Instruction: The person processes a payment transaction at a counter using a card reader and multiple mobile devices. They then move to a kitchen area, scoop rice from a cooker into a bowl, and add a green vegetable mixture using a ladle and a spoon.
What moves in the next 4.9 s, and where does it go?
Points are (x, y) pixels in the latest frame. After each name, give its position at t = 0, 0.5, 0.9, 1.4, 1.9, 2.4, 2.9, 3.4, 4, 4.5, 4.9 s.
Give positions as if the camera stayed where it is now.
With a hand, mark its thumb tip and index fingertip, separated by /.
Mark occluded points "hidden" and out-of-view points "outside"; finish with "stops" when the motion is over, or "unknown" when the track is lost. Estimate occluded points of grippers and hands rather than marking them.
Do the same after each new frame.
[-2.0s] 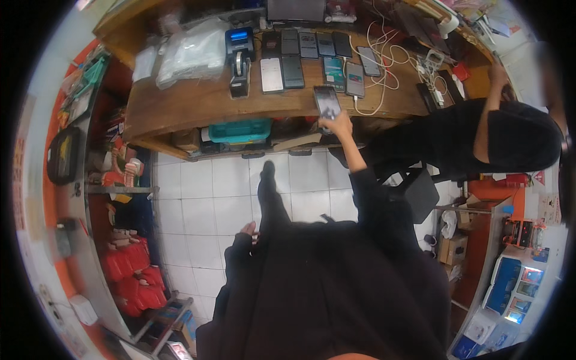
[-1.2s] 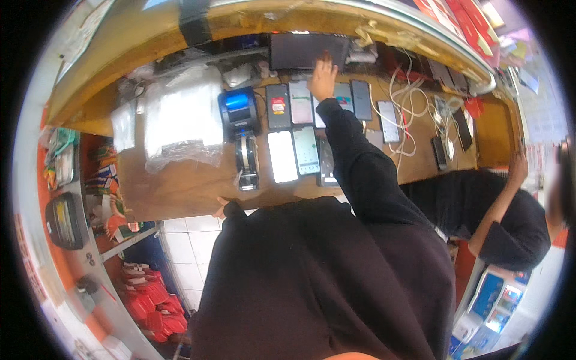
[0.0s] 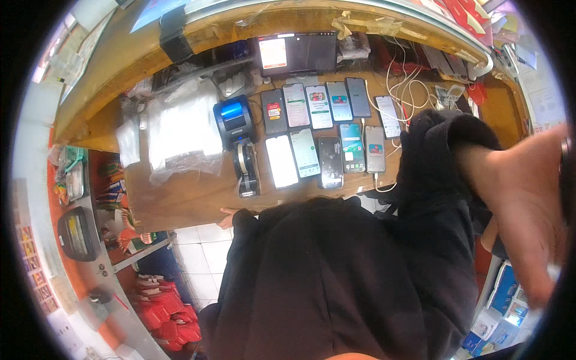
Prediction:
long printed receipt: hidden hidden hidden hidden hidden (233, 117) (234, 114) (233, 108) (232, 103) (232, 94) (231, 91)
right hand: (458, 143)/(511, 142) (431, 202)/(438, 232) (445, 182)/(467, 206) (269, 127)/(258, 120) (244, 125)/(242, 114) (241, 112)/(242, 108) (240, 105)/(239, 101) (238, 96)/(238, 92) (237, 89)/(236, 84) (234, 75)/(235, 70) (232, 66)/(236, 62)

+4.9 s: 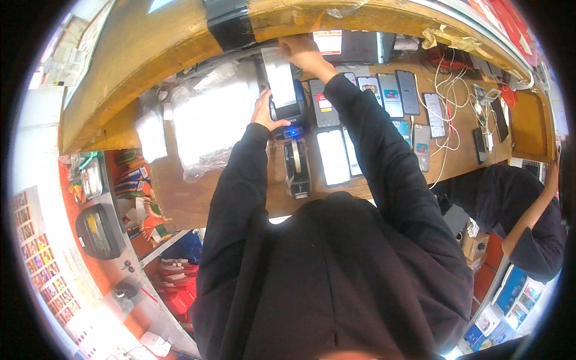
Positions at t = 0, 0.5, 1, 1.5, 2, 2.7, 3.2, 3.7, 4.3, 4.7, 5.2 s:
long printed receipt: (279, 76) (279, 81) (340, 140) (405, 16) (402, 16) (340, 106) (346, 109) (391, 128) (442, 57) (458, 48) (466, 45)
left hand: (289, 124)/(272, 89) (288, 124)/(270, 87) (284, 121)/(272, 86) (284, 120)/(271, 84) (285, 121)/(272, 86) (285, 119)/(275, 92) (347, 131)/(335, 116) (385, 139)/(380, 130) (376, 134)/(382, 143) (318, 130)/(325, 131) (283, 130)/(281, 125)
right hand: (280, 48)/(284, 44) (285, 61)/(286, 56) (369, 138)/(366, 135) outside (409, 14)/outside (344, 108)/(355, 93) (351, 113)/(358, 93) (398, 118)/(397, 107) (473, 56)/(474, 49) (473, 24)/(474, 18) (469, 32)/(475, 24)

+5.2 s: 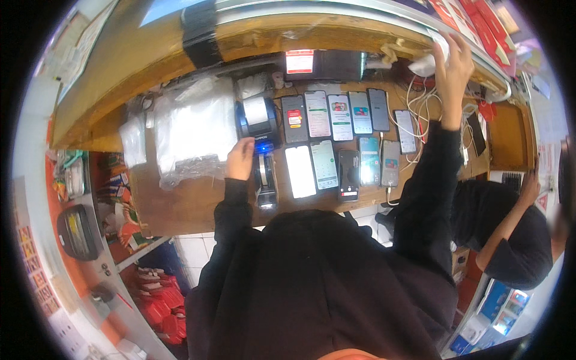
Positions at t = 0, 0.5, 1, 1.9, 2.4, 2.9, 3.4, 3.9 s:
short receipt paper strip: (256, 110) (252, 117) (275, 133) (322, 195) (322, 195) hidden hidden hidden
left hand: (252, 143)/(251, 139) (266, 152)/(262, 139) (269, 151)/(263, 140) (256, 146)/(256, 135) (254, 150)/(257, 137) (239, 118)/(237, 112) (244, 113)/(241, 109) (238, 117)/(237, 113)
right hand: (432, 44)/(438, 36) (254, 132)/(253, 121) (287, 145)/(284, 140) (262, 125)/(254, 104) (259, 112)/(256, 100) (266, 113)/(270, 109) (266, 109)/(267, 107) (265, 118)/(265, 110)

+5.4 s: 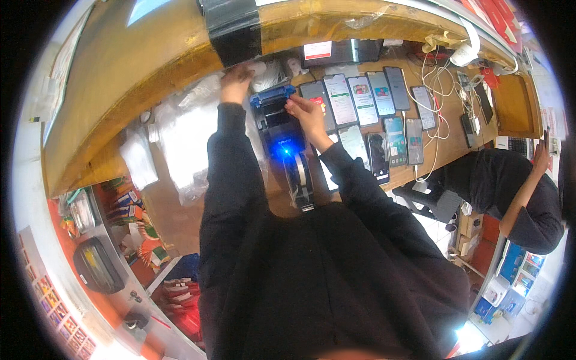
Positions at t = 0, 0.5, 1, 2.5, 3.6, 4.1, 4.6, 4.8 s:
white thermal paper roll: hidden hidden hidden hidden hidden hidden (383, 106) (383, 145)
left hand: (249, 76)/(246, 68) (252, 115)/(249, 105) (257, 115)/(248, 105) (258, 177)/(252, 171) (315, 155)/(313, 153) (313, 161)/(311, 158) (387, 137)/(385, 112) (393, 153)/(381, 126)
right hand: (289, 105)/(291, 99) (290, 103)/(290, 99) (287, 100)/(287, 95) (377, 38)/(383, 29) (381, 36)/(385, 32) (378, 44)/(381, 40) (393, 114)/(383, 102) (391, 144)/(387, 133)

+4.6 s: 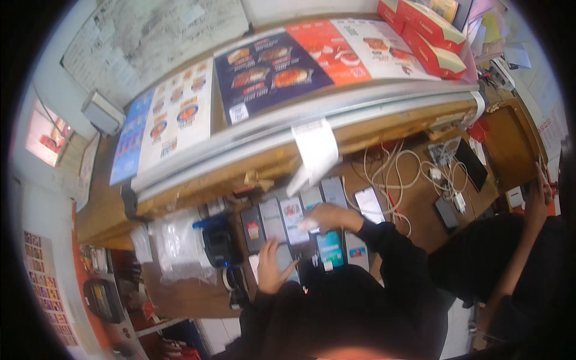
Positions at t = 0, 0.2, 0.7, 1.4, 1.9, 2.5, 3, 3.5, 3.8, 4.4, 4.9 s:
white thermal paper roll: (307, 224) (291, 266) (277, 323) (243, 324) (244, 287) (271, 289) (290, 264) (268, 229) (286, 224) (264, 255) (227, 284)
white thermal paper roll: hidden hidden hidden hidden (261, 270) (290, 286) (313, 267) hidden hidden hidden hidden
left hand: (292, 259)/(278, 240) (303, 272)/(291, 248) (288, 327)/(290, 320) (225, 339)/(237, 337) (237, 291)/(250, 270) (258, 288)/(262, 267) (289, 275)/(289, 282) (266, 225)/(269, 217) (282, 224)/(280, 213) (254, 258)/(258, 235) (234, 291)/(220, 271)
right hand: (318, 231)/(308, 220) (302, 263)/(295, 254) (283, 310)/(283, 307) (235, 302)/(231, 299) (261, 285)/(250, 267) (273, 303)/(280, 273) (297, 278)/(301, 268) (345, 200)/(347, 198) (340, 157)/(342, 146) (275, 266)/(276, 253) (241, 289)/(244, 286)

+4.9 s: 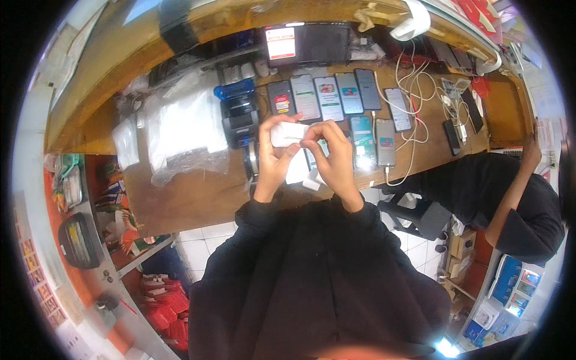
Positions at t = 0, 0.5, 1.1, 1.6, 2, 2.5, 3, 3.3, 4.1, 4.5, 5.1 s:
blue receipt printer lid: (234, 88) (234, 88) (234, 88) (234, 88) (234, 88) (233, 90) (235, 92) (238, 96) stops
white thermal paper roll: (289, 135) (239, 115) (240, 106) (242, 107) (242, 107) (240, 107) (240, 106) (241, 111) hidden hidden hidden
left hand: (301, 144)/(281, 118) (245, 120)/(232, 107) (238, 114)/(232, 105) (239, 111)/(237, 109) (238, 111)/(236, 111) (237, 111)/(236, 110) (237, 117)/(237, 113) (237, 121)/(237, 118) (232, 121)/(231, 112) (239, 119)/(238, 104) (230, 110)/(229, 95)
right hand: (305, 144)/(312, 138) (252, 117)/(255, 113) (251, 109)/(252, 105) (252, 99)/(255, 94) (252, 94)/(254, 91) (247, 93)/(247, 85) (246, 98)/(242, 91) (253, 109)/(246, 100) (255, 119)/(251, 108) (299, 126)/(297, 115) (302, 164)/(301, 150)

